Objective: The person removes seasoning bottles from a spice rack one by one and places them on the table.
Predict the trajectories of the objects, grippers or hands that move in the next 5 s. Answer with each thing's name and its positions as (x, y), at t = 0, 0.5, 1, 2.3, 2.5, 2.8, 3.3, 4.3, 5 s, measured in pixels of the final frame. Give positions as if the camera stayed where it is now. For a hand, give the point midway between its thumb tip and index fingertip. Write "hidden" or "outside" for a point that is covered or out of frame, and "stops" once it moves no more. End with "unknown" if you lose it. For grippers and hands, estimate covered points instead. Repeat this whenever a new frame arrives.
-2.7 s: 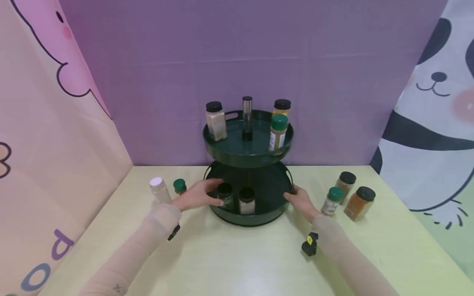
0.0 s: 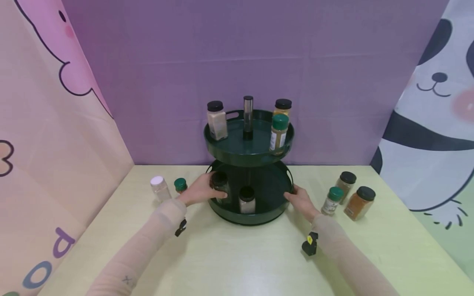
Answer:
black-capped green herb bottle: (221, 187) (211, 180) (201, 183) (188, 200) (187, 201) (186, 204) stops
left hand: (226, 185) (217, 176) (208, 185) (194, 200) (193, 201) (192, 202) (190, 202) (189, 201) (190, 198)

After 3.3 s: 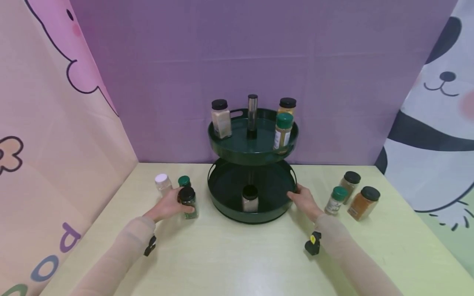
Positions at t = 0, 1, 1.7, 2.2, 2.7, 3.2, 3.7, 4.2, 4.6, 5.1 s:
left hand: (194, 200) (193, 199) (194, 196) (196, 192) (202, 185) (224, 189) (241, 195) (249, 197) stops

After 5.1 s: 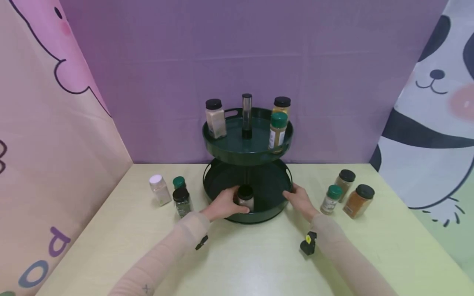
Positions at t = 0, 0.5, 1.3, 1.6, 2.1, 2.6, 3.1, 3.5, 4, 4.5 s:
black-capped white seasoning bottle: (246, 199) (246, 199) (245, 199) (245, 198) (245, 197) (240, 195) (236, 192) (227, 191) (213, 194) (193, 201)
left hand: (249, 197) (249, 198) (248, 199) (249, 199) (248, 195) (244, 193) (240, 189) (231, 186) (216, 190) (197, 199)

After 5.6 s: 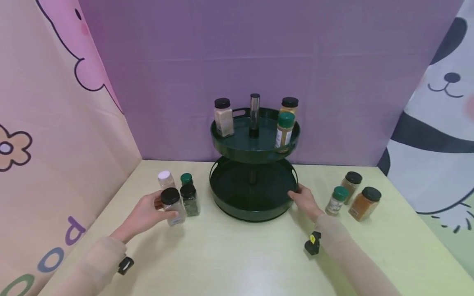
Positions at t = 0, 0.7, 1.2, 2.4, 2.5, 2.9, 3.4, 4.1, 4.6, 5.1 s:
black-capped white seasoning bottle: (173, 206) (164, 204) (164, 202) (170, 198) (170, 198) (170, 198) (169, 198) (168, 200) (172, 208) (172, 208)
left hand: (177, 202) (169, 202) (168, 201) (172, 199) (172, 199) (172, 199) (171, 199) (171, 200) (164, 193) (175, 172)

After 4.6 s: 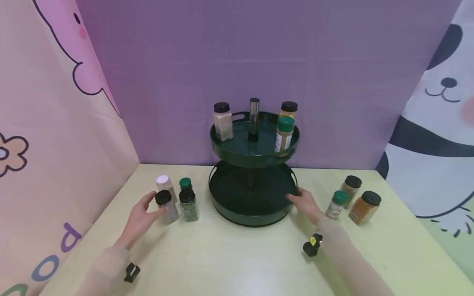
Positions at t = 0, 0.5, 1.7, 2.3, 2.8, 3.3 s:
left hand: (162, 198) (174, 176) (215, 130) stops
right hand: (291, 191) (296, 189) (311, 164) (313, 146) (307, 130) (292, 123)

